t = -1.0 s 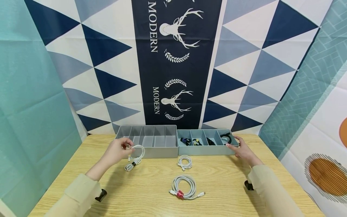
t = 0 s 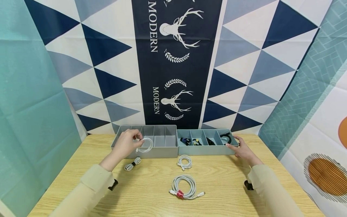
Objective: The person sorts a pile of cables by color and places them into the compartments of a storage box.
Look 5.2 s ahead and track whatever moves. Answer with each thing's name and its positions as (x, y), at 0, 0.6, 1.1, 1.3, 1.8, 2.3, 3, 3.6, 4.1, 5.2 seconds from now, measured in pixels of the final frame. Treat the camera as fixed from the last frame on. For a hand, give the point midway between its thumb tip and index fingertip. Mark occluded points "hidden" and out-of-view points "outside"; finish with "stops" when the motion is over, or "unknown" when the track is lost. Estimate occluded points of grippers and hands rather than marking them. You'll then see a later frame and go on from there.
white coiled cable with yellow tie: (145, 145) (150, 138) (154, 134) (156, 134) (161, 132) (166, 131) (168, 135) (168, 138) (168, 139) (172, 145)
left hand: (148, 141) (152, 133) (155, 130) (157, 130) (161, 128) (166, 128) (170, 130) stops

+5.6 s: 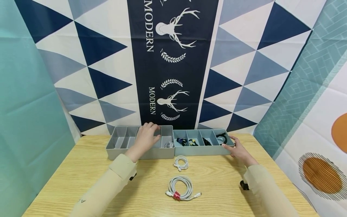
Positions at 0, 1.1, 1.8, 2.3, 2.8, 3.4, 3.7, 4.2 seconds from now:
left hand: (165, 133) (146, 150) (132, 164) (130, 168) (129, 168) (129, 171) (129, 170) (130, 167)

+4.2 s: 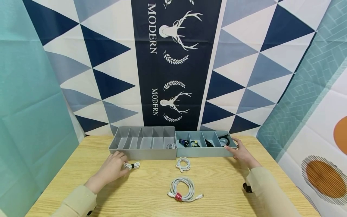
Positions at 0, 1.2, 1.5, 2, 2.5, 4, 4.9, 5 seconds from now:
white bundled cable with black tie: (132, 166) (132, 161) (133, 158) (133, 153) (135, 148) (145, 134) (150, 134) (151, 134)
left hand: (133, 167) (136, 159) (137, 156) (138, 151) (141, 146) (149, 131) (155, 132) (156, 132)

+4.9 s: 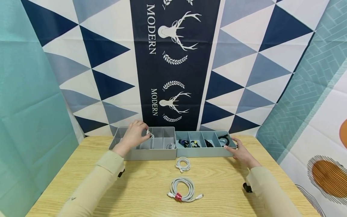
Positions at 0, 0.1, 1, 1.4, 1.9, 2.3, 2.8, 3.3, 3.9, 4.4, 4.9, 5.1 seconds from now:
white bundled cable with black tie: (150, 134) (150, 134) (154, 138) (154, 142) (153, 145) (154, 146) stops
left hand: (155, 132) (155, 132) (159, 136) (160, 137) (160, 140) (160, 141) (157, 139) (158, 138) (160, 141) (161, 145) (167, 153) (170, 156)

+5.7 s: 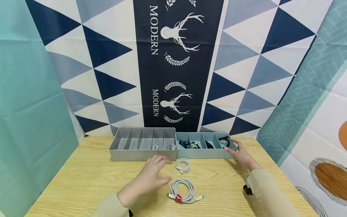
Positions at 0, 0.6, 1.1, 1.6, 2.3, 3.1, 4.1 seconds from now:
left hand: (177, 171) (181, 187) (181, 195) (180, 195) (180, 197) (177, 197) (181, 188)

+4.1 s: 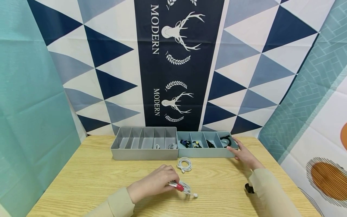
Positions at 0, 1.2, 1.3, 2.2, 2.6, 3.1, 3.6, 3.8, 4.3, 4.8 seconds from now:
large white coiled cable with red strap: (181, 187) (175, 179) (174, 177) (169, 166) (167, 161) (164, 155) (157, 146) (156, 144) (150, 138) (147, 132)
left hand: (182, 187) (179, 176) (178, 175) (173, 164) (171, 158) (168, 153) (160, 144) (159, 142) (153, 136) (149, 132)

